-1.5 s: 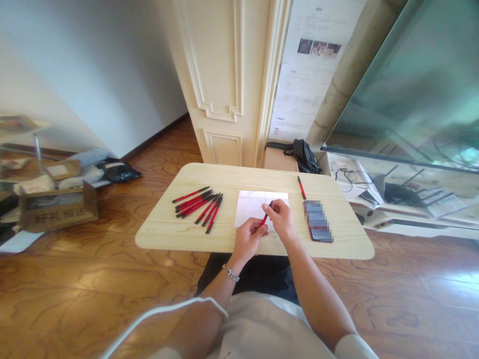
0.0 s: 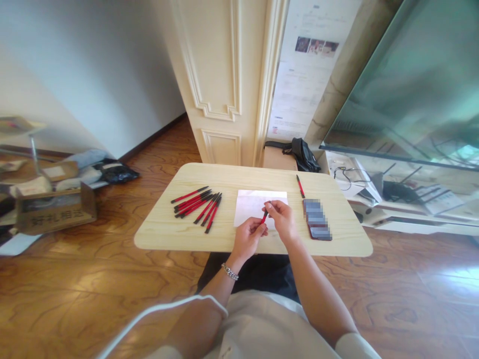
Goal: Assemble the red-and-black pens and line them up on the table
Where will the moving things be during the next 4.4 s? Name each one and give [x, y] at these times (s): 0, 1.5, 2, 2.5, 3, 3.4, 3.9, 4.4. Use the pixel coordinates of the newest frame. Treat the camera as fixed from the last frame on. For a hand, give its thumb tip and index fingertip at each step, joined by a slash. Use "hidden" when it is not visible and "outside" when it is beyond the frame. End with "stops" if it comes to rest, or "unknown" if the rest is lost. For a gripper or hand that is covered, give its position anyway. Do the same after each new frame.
red-and-black pen: [263, 218] [265, 223] [265, 223] [256, 216] [269, 213] [293, 214] [293, 213] [280, 209]
left hand: [266, 226]/[266, 224] [268, 228]/[267, 229] [267, 228]/[267, 229] [260, 220]/[260, 217] [269, 223]/[269, 217] [245, 221]/[246, 214] [249, 225]/[248, 214] [252, 225]/[251, 215]
right hand: [269, 205]/[266, 206] [269, 206]/[267, 210] [271, 205]/[266, 207] [279, 208]/[271, 206] [288, 207]/[281, 208] [311, 197]/[296, 207] [310, 197]/[298, 207] [293, 196]/[277, 209]

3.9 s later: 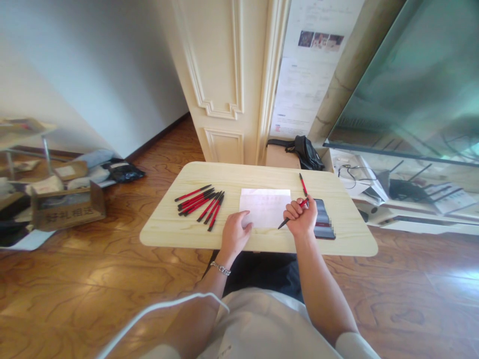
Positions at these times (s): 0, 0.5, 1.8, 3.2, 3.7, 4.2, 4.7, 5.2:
red-and-black pen: [295, 211] [282, 207] [268, 214] [281, 209] [270, 217] [313, 184] [309, 185] [307, 187]
left hand: [250, 224]/[250, 213] [254, 223]/[252, 213] [251, 223]/[251, 213] [277, 225]/[276, 217] [267, 210]/[267, 211] [277, 225]/[276, 219] [275, 228]/[274, 223] [276, 228]/[275, 225]
right hand: [312, 195]/[300, 205] [294, 194]/[279, 207] [259, 215]/[259, 218] [305, 194]/[297, 197] [277, 227]/[276, 224] [311, 187]/[311, 188] [308, 188]/[312, 189] [306, 188]/[308, 189]

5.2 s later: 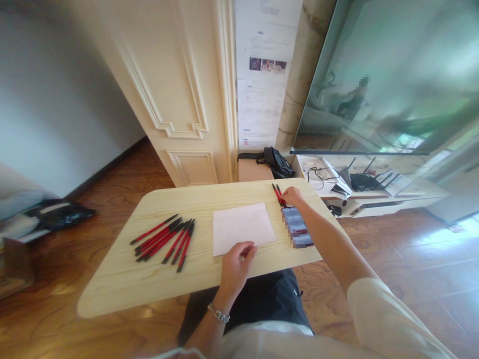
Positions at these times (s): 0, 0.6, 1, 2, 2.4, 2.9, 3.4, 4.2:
red-and-black pen: [186, 246] [186, 246] [186, 246] [232, 240] [248, 238] stops
black pen grip tip: hidden hidden hidden [238, 222] [247, 220] [243, 226] stops
left hand: [255, 250]/[255, 246] [255, 249]/[254, 246] [204, 252]/[204, 249] [229, 257]/[228, 258] [246, 247]/[247, 246] [236, 249]/[239, 250] [229, 247]/[230, 245] [230, 248]/[231, 247]
right hand: [281, 198]/[283, 198] [278, 196]/[282, 199] [275, 193]/[277, 194] [234, 237]/[233, 231] [245, 230]/[246, 239] [241, 236]/[249, 237] [264, 223]/[264, 234] [251, 221]/[254, 227]

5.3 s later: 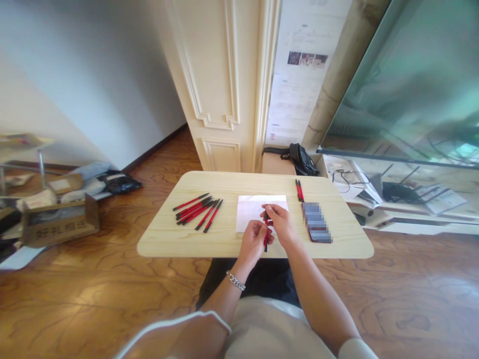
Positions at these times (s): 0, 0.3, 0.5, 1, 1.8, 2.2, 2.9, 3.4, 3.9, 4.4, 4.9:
red-and-black pen: [266, 231] [266, 227] [267, 229] [265, 232] [264, 232] [264, 232] [264, 232] [264, 232] [261, 242] [253, 244] [262, 245]
black pen grip tip: [266, 214] [267, 215] [267, 216] [267, 214] [266, 214] [267, 214] [267, 213] [266, 212] [268, 203] [256, 214] [258, 217]
left hand: [268, 225]/[266, 227] [267, 224]/[269, 227] [266, 224]/[269, 235] [266, 224]/[269, 229] [266, 225]/[269, 227] [266, 226]/[269, 225] [265, 226]/[268, 224] [266, 227]/[266, 222] [263, 232]/[264, 228] [254, 231]/[255, 227] [263, 233]/[264, 229]
right hand: [268, 208]/[263, 209] [268, 206]/[264, 213] [271, 207]/[264, 212] [271, 207]/[265, 209] [267, 209]/[266, 211] [266, 210]/[266, 210] [266, 210]/[265, 212] [267, 209]/[265, 209] [266, 201]/[267, 200] [256, 216]/[257, 218] [263, 210]/[263, 216]

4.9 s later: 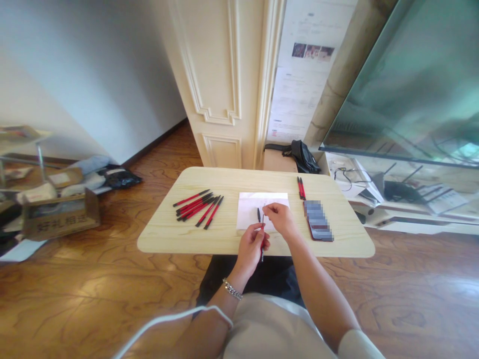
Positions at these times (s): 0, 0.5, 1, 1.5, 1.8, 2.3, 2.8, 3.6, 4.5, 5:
red-and-black pen: [263, 242] [261, 242] [266, 244] [263, 245] [262, 243] [264, 243] [264, 246] [271, 233] [278, 215] [278, 215]
thin pen ink refill: [263, 221] [266, 218] [269, 216] stops
left hand: [264, 230]/[265, 227] [264, 231]/[264, 228] [268, 232]/[268, 228] [264, 231]/[265, 227] [263, 227]/[262, 222] [265, 227]/[261, 221] [267, 229]/[267, 227] [267, 225]/[263, 216] [252, 225]/[252, 223] [256, 229]/[256, 227]
right hand: [264, 208]/[264, 214] [263, 214]/[266, 218] [270, 211]/[268, 215] [267, 211]/[268, 213] [267, 215]/[265, 221] [266, 226]/[260, 228] [273, 211]/[271, 213] [271, 228]/[270, 228] [289, 212]/[287, 218] [286, 209]/[285, 213]

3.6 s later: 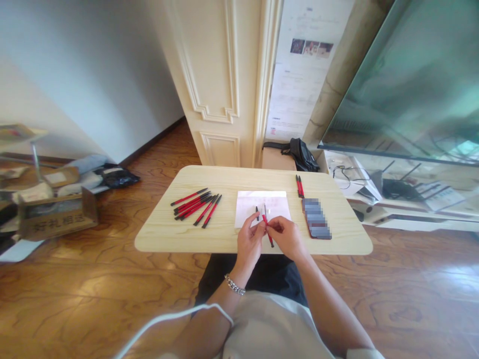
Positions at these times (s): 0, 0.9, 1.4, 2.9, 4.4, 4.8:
red-and-black pen: [269, 231] [277, 213] [277, 213] [260, 223] stops
left hand: [265, 223]/[261, 215] [250, 223]/[250, 221] [254, 227]/[254, 225] [264, 224]/[264, 222] stops
right hand: [269, 226]/[268, 226] [287, 210]/[285, 216] [284, 207]/[283, 211] [270, 209]/[268, 207] [272, 209]/[268, 206] [265, 209]/[268, 211]

